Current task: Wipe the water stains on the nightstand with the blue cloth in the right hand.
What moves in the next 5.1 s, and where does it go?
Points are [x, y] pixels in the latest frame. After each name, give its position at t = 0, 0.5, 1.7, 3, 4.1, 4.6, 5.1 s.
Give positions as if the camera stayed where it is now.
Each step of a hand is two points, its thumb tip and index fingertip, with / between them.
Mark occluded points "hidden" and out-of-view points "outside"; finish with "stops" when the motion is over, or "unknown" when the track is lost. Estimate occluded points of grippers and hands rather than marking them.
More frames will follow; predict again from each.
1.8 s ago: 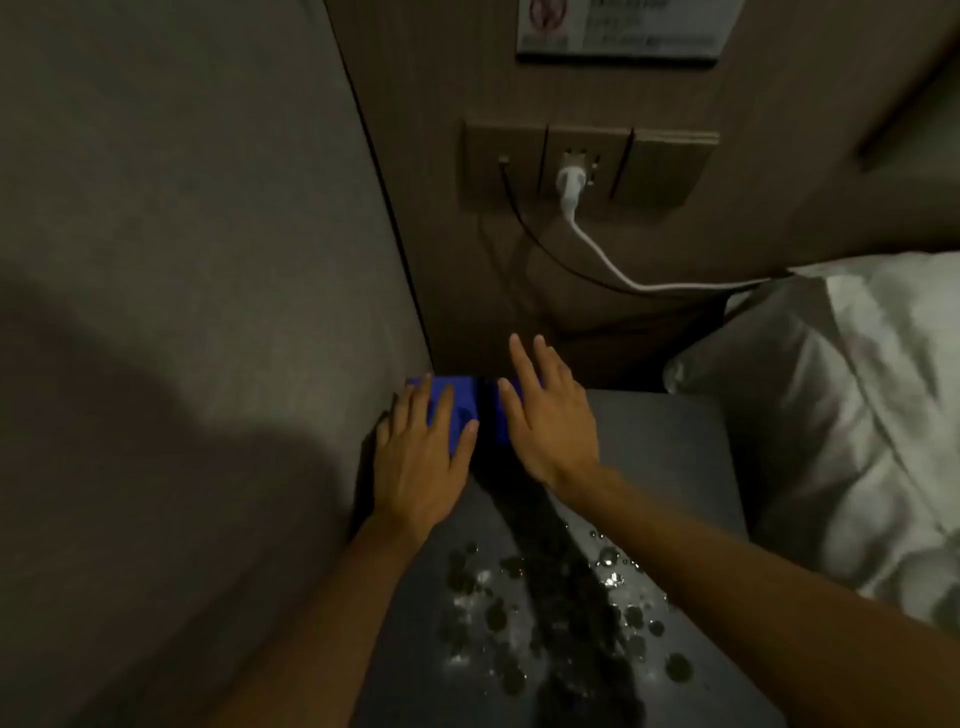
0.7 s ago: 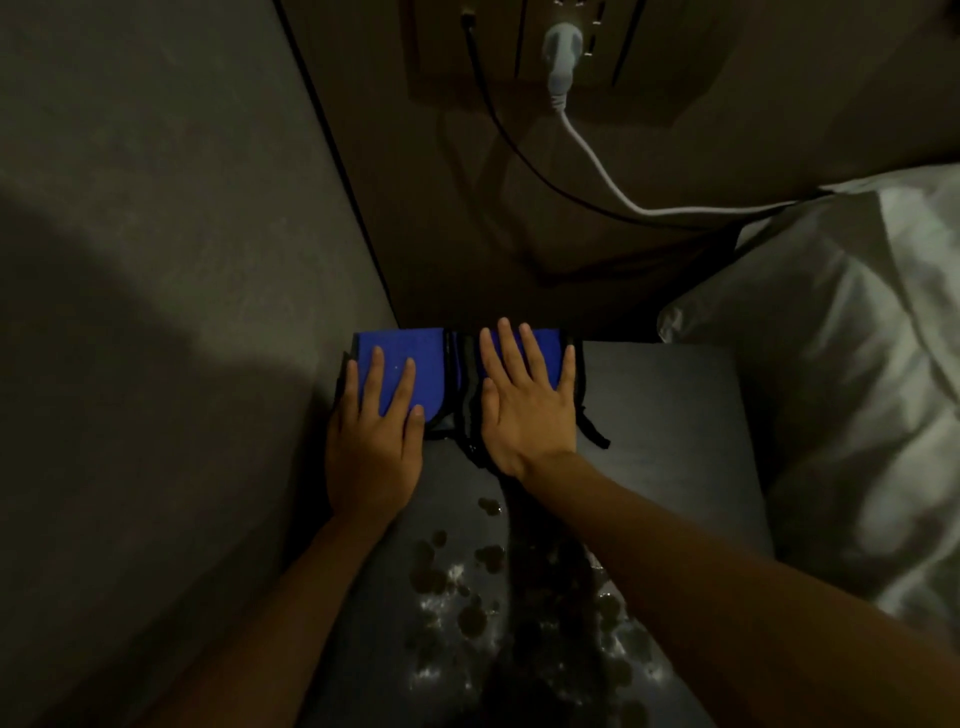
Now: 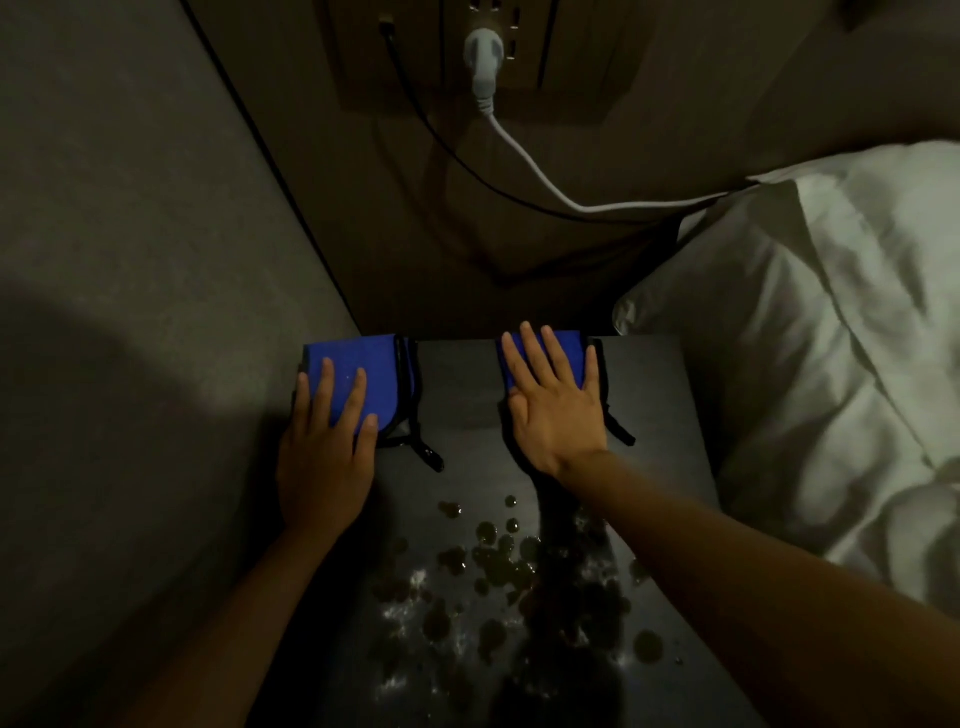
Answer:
folded blue cloth with black trim: [552, 378] [645, 382] [593, 443] [460, 487] [356, 517] [363, 560] [445, 551]
left hand: [369, 418]/[351, 371] [367, 417]/[354, 371] [370, 422]/[354, 371] [375, 424]/[353, 372] [375, 417]/[358, 368] [358, 426]/[352, 383] [354, 469]/[350, 418]
right hand: [513, 388]/[514, 334] [607, 379]/[612, 328] [564, 438]/[581, 386] [429, 488]/[463, 436] [308, 549]/[319, 481] [356, 595]/[315, 554] [438, 587]/[385, 558]

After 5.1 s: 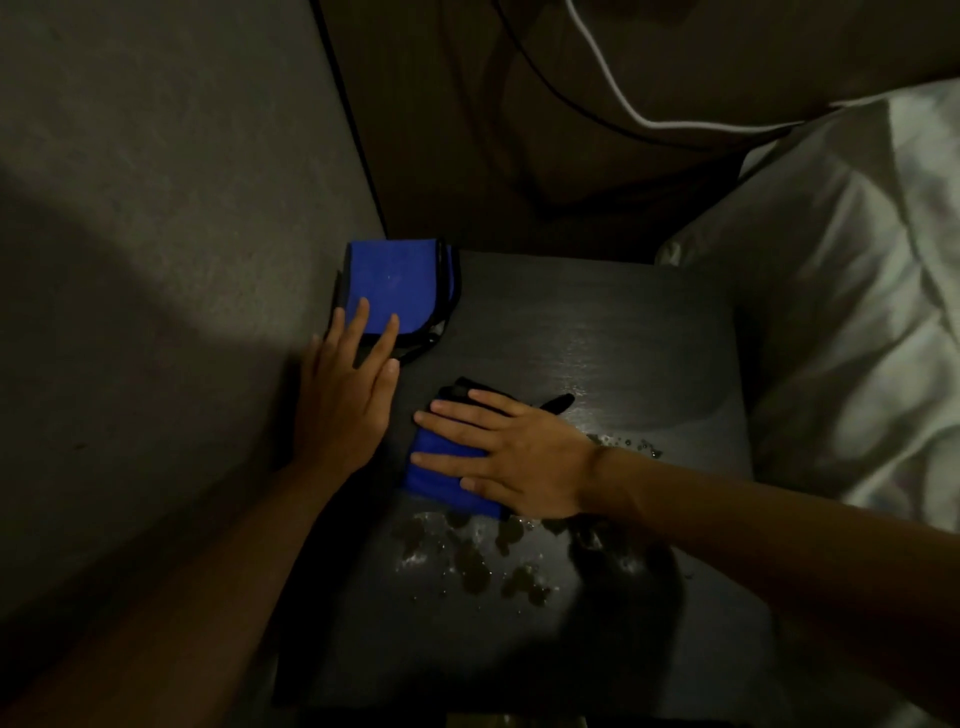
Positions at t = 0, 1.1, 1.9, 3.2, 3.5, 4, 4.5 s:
folded blue cloth with black trim: [471, 447] [621, 423] [699, 430] [604, 509] [584, 510] [541, 507] [444, 508]
left hand: [390, 361]/[389, 315] [393, 372]/[389, 314] [395, 363]/[387, 315] [387, 357]/[385, 313] [384, 359]/[384, 312] [380, 377]/[386, 360] [381, 369]/[386, 327]
right hand: [462, 479]/[413, 446] [608, 444]/[569, 405] [675, 426]/[697, 382] [594, 474]/[642, 443] [594, 494]/[622, 435] [525, 492]/[567, 448] [429, 489]/[461, 435]

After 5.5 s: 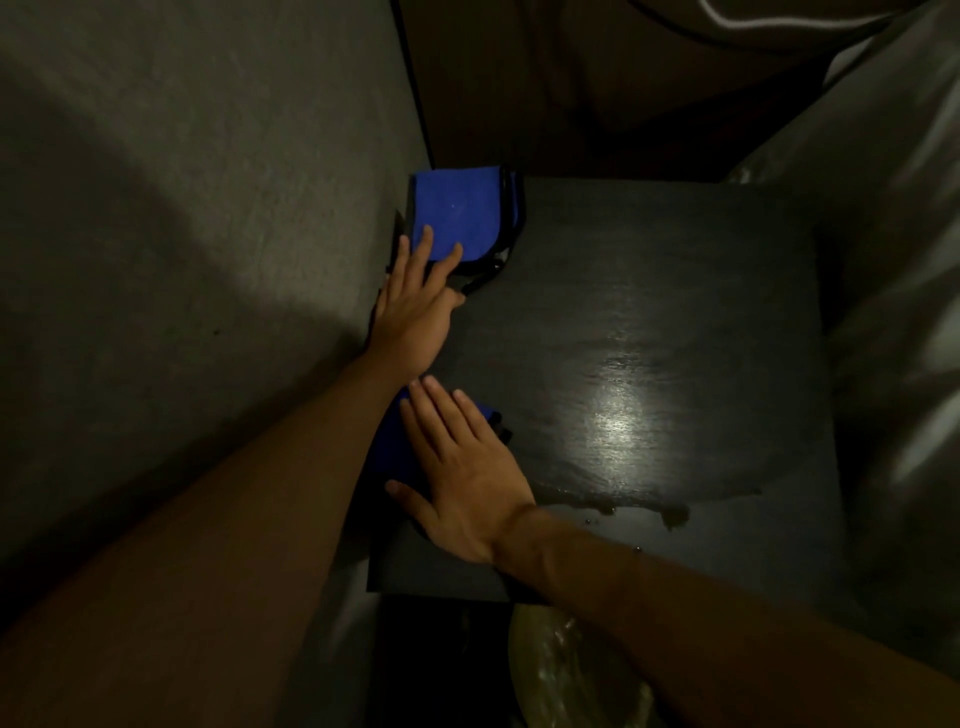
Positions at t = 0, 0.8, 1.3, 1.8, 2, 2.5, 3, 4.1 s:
folded blue cloth with black trim: [434, 453] [429, 480] [450, 484] [488, 491] [519, 488] [621, 480] [685, 475] [769, 483]
left hand: [453, 295]/[452, 239] [446, 299]/[454, 241] [444, 300]/[451, 240] [458, 306]/[451, 244] [458, 305]/[451, 258] [457, 297]/[452, 242] stops
right hand: [389, 480]/[409, 397] [368, 480]/[409, 419] [396, 510]/[388, 452] [452, 526]/[421, 474] [479, 523]/[445, 472] [581, 512]/[545, 460] [645, 504]/[608, 452] [731, 495]/[711, 434]

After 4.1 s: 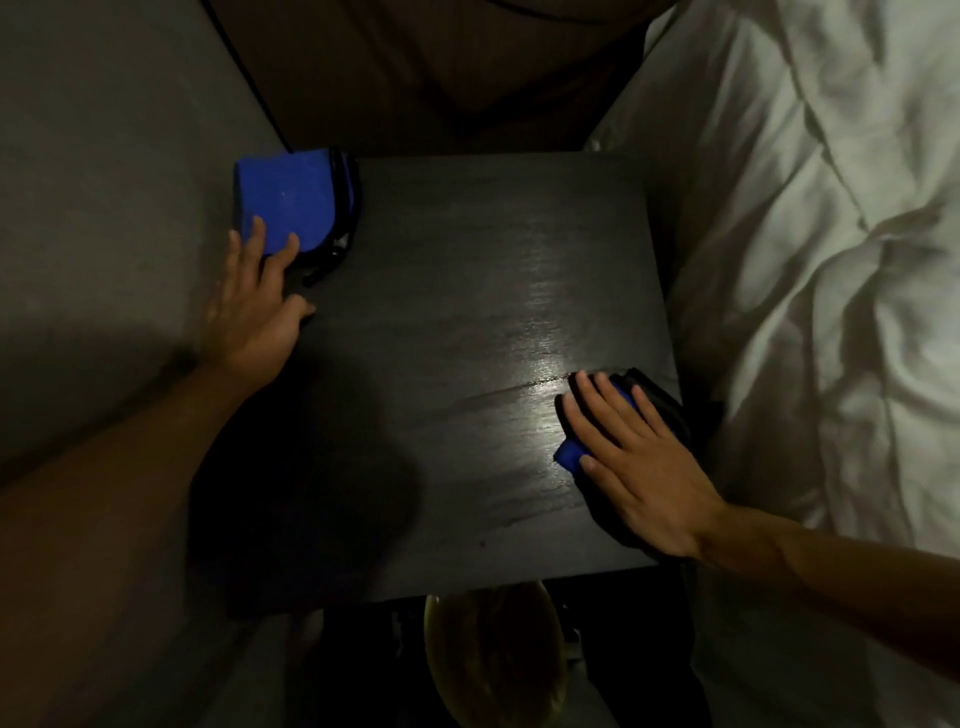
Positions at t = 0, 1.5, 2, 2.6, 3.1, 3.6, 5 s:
folded blue cloth with black trim: [619, 435] [631, 480] [600, 493] [571, 505] [469, 511] [370, 513] [289, 444]
left hand: [305, 299]/[285, 230] [319, 324]/[303, 253] [324, 340]/[311, 271] [317, 332]/[306, 271] [306, 331]/[306, 287] [304, 318]/[299, 273] [283, 316]/[293, 274]
right hand: [587, 452]/[568, 396] [600, 484]/[564, 428] [575, 473]/[591, 414] [541, 507]/[551, 443] [433, 509]/[457, 443] [325, 518]/[347, 449] [228, 430]/[277, 369]

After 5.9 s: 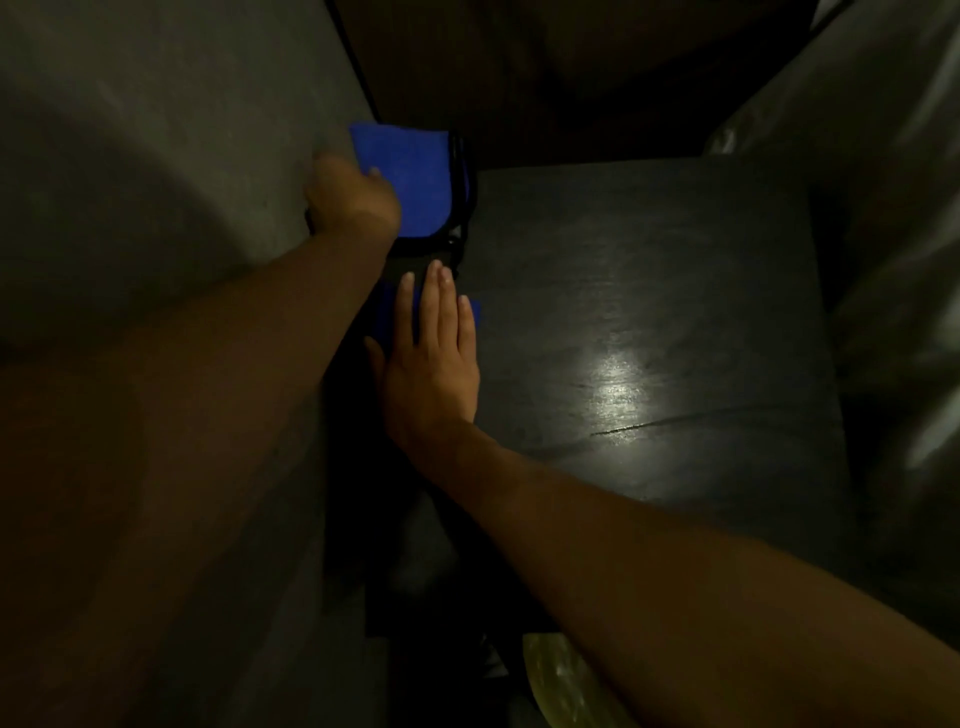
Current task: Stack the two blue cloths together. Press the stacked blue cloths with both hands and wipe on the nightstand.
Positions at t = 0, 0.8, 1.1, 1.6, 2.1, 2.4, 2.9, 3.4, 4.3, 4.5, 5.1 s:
folded blue cloth with black trim: [426, 336] [419, 217] [423, 222] [423, 220] [410, 219] stops
folded lighter blue cloth with black trim: [410, 183] [410, 45] [412, 58] [505, 189] [529, 216] [519, 208] [557, 203] [629, 199] [736, 195] [753, 200] [753, 254]
left hand: [371, 168]/[353, 169] [374, 44]/[392, 45] [386, 55]/[407, 49] [447, 186]/[439, 173] [442, 217]/[430, 181] [454, 218]/[437, 172] [464, 225]/[435, 177] [462, 231]/[432, 177] [467, 233]/[437, 175] [449, 233]/[433, 181] [456, 322]/[429, 265]
right hand: [375, 335]/[417, 274] [365, 220]/[390, 175] [490, 207]/[458, 193] [530, 174]/[565, 152] [474, 219]/[488, 151] [462, 217]/[482, 158] [512, 206]/[521, 148] [582, 201]/[593, 144] [692, 189]/[706, 136] [711, 194]/[729, 141] [709, 242]/[744, 190]

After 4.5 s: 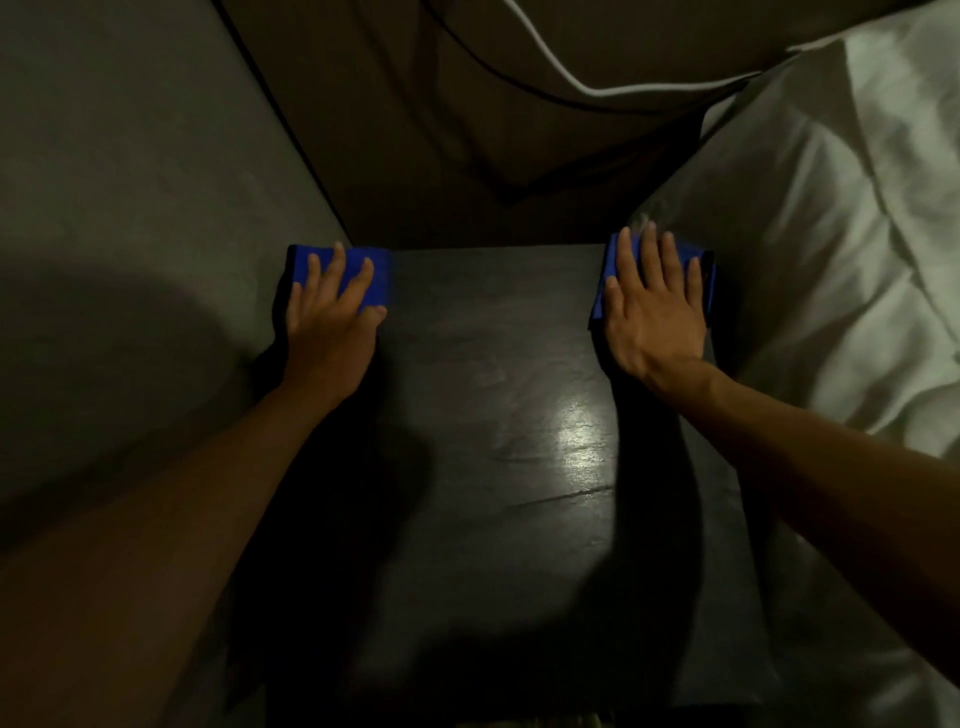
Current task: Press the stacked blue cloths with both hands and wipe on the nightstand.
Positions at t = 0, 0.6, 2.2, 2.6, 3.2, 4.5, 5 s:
folded lighter blue cloth with black trim: [654, 284] [656, 333] [354, 420] [354, 431] [426, 410] [647, 376] [684, 402]
left hand: [374, 308]/[361, 259] [373, 396]/[351, 338] [336, 355]/[347, 335] [329, 355]/[356, 333] [349, 374]/[346, 333] [370, 410]/[333, 347] [320, 427]/[306, 390]
right hand: [615, 278]/[630, 232] [614, 322]/[644, 276] [291, 474]/[286, 406] [352, 482]/[329, 457] [414, 447]/[370, 409] [610, 385]/[600, 332] [644, 394]/[659, 341]

